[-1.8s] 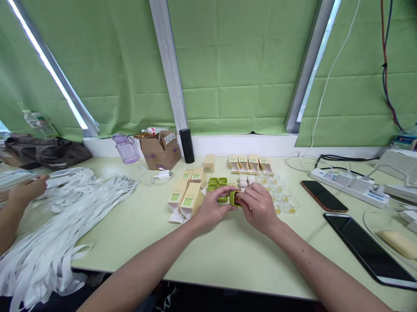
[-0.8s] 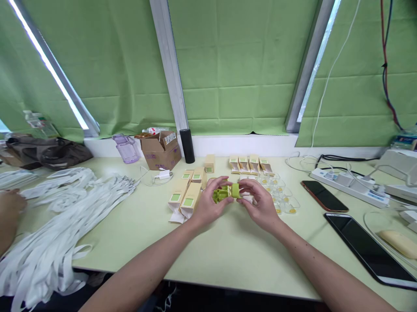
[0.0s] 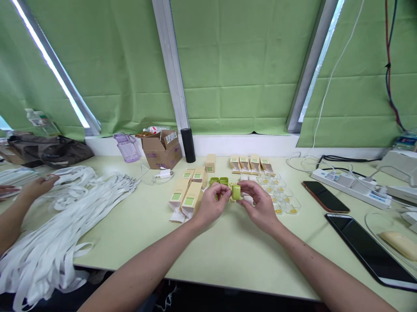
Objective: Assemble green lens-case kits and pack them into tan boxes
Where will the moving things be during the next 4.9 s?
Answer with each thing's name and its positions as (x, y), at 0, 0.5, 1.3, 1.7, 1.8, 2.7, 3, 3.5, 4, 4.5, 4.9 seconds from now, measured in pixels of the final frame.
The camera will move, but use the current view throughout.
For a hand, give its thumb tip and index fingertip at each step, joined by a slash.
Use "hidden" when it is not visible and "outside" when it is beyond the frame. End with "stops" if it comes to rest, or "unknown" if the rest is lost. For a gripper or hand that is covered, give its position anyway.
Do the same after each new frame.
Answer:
left hand: (233, 190)/(231, 195) (231, 191)/(230, 196) (230, 190)/(228, 195) (228, 189)/(225, 194) (227, 189)/(226, 194) (233, 198)/(234, 184) stops
right hand: (238, 198)/(239, 186) (237, 198)/(239, 186) (237, 197)/(239, 186) (238, 197)/(240, 185) (238, 197)/(240, 185) (240, 198)/(237, 189) (241, 199)/(234, 191) (242, 199)/(233, 191) (243, 199)/(233, 194) (243, 199)/(232, 195) (242, 200)/(233, 190)

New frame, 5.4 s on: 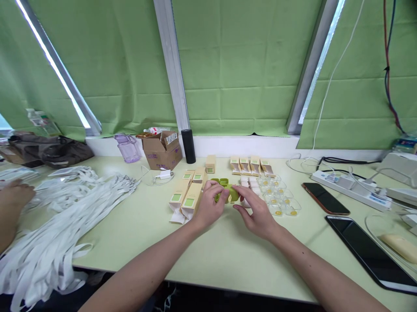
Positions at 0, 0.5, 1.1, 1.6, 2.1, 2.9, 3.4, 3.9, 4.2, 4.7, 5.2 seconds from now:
green plastic case cap with yellow loop: (233, 193) (232, 194) (238, 194) (229, 185) (220, 180) (221, 180) (223, 183) (227, 185) (228, 186) (232, 188) (232, 189)
small white plastic insert: hidden hidden hidden (248, 202) (248, 201) (250, 182) (250, 185) (248, 188) (246, 189) (243, 189) (241, 191)
left hand: (230, 190)/(227, 201) (226, 188)/(227, 204) (239, 201)/(236, 181) (227, 189)/(232, 181) (217, 181)/(222, 180) (218, 181)/(223, 180) (221, 183)/(225, 184) (226, 187)/(230, 183) (228, 188)/(231, 181) (231, 189)/(231, 180) (235, 193)/(233, 183)
right hand: (237, 204)/(232, 187) (235, 201)/(234, 188) (246, 188)/(239, 187) (250, 183)/(248, 182) (252, 198)/(249, 194) (255, 183)/(248, 185) (253, 189)/(250, 180) (250, 193)/(245, 180) (244, 193)/(244, 182) (240, 193)/(243, 183) (239, 193)/(247, 189)

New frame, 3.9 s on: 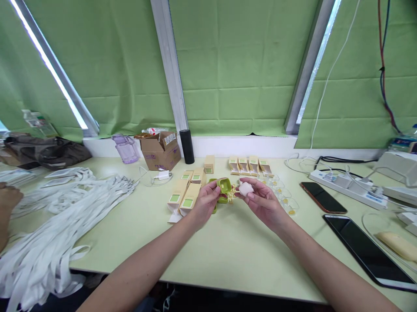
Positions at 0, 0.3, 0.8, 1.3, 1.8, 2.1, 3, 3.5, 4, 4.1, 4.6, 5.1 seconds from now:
green plastic case cap with yellow loop: (225, 185) (226, 186) (230, 189) (230, 190) (231, 191) (232, 192) (227, 189) (229, 192) (230, 191) stops
small white plastic insert: (246, 188) (244, 189) (241, 189) (238, 191) (238, 192) (239, 193) (234, 190) (234, 196) stops
left hand: (223, 187)/(228, 183) (226, 189)/(229, 181) (228, 190)/(229, 181) (232, 194)/(231, 183) (235, 195)/(231, 185) (236, 196)/(231, 186) (235, 197)/(231, 182) (234, 198)/(236, 189) (234, 194)/(239, 187) (234, 194)/(239, 187) (234, 193)/(236, 186) (232, 192)/(234, 184)
right hand: (247, 194)/(243, 180) (242, 193)/(242, 182) (238, 193)/(241, 183) (237, 193)/(245, 190) (236, 193)/(243, 189) (236, 193)/(238, 184) (235, 196)/(235, 190) (236, 201)/(229, 189) stops

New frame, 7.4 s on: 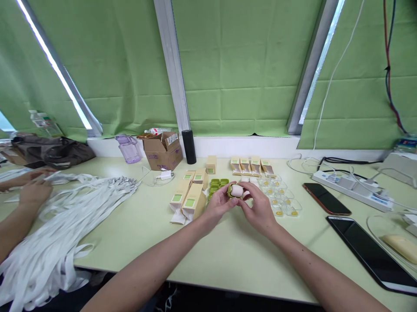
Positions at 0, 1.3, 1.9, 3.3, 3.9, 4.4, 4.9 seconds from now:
green plastic case cap with yellow loop: (231, 190) (232, 186) (221, 178) (218, 174) (224, 178) (219, 177) (220, 178)
small white plastic insert: (237, 191) hidden (224, 181) (220, 179) (227, 184) (221, 182) (222, 182)
clear plastic cup with yellow sticker: hidden hidden (269, 198) (237, 181) (239, 184) (252, 183) (250, 183)
left hand: (238, 198)/(239, 183) (233, 194)/(231, 180) (219, 179)/(223, 183) (216, 175)/(220, 179) (220, 180)/(226, 183) (216, 177)/(220, 180) (218, 178)/(220, 180)
right hand: (237, 197)/(236, 185) (246, 186)/(245, 185) (268, 189)/(265, 192) (238, 180)/(241, 183) (242, 181)/(243, 182) (255, 181)/(251, 176) (257, 179)/(252, 175)

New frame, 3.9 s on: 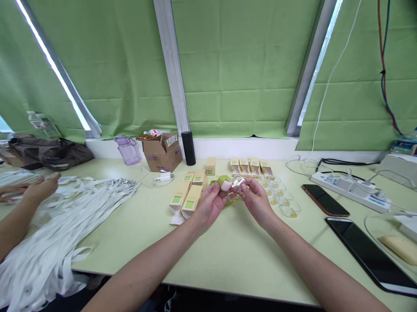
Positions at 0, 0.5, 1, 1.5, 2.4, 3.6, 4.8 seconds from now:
green plastic case cap with yellow loop: (223, 180) (218, 179) (219, 179) (220, 179) (224, 182) (224, 182) (233, 185)
small white plastic insert: (226, 185) (221, 183) (222, 184) (223, 184) (227, 186) (226, 187) (235, 189)
clear plastic cup with yellow sticker: (238, 185) (251, 185) (249, 185) (244, 184) (233, 190) (232, 193) (236, 191)
left hand: (220, 182)/(226, 184) (216, 179)/(219, 181) (217, 180)/(219, 182) (218, 181)/(219, 182) (222, 183)/(221, 181) (221, 184)/(217, 180) (235, 195)/(227, 184)
right hand: (242, 183)/(242, 184) (254, 183)/(250, 178) (256, 180)/(251, 177) (243, 189)/(245, 177) (230, 197)/(238, 186) (229, 199)/(238, 189) (232, 197)/(240, 181)

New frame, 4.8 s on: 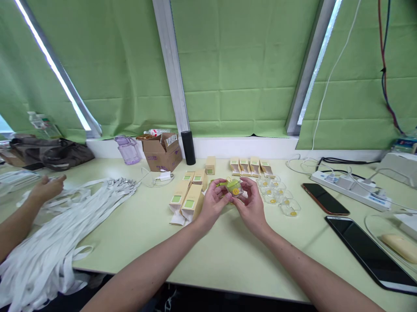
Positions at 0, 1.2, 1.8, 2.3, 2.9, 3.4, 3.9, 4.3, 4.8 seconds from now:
green plastic case cap with yellow loop: (233, 184) (232, 183) (231, 184) (229, 184) (230, 184) (225, 185) (226, 188) (232, 190) (237, 206)
clear plastic cup with yellow sticker: (236, 190) (232, 189) (235, 189) (236, 187) (235, 188) (233, 189) (233, 193) (234, 198) (237, 215)
left hand: (234, 194)/(227, 183) (233, 197)/(228, 180) (230, 195)/(227, 180) (231, 194)/(225, 179) (231, 196)/(226, 181) (227, 194)/(220, 178) (230, 198)/(224, 178) (233, 200)/(229, 180) (234, 218)/(238, 200)
right hand: (231, 196)/(240, 180) (232, 196)/(237, 180) (230, 197)/(238, 180) (235, 192)/(241, 180) (241, 189)/(240, 186) (237, 192)/(238, 183) (238, 191)/(239, 184) (239, 190)/(241, 185) (256, 176)/(252, 175)

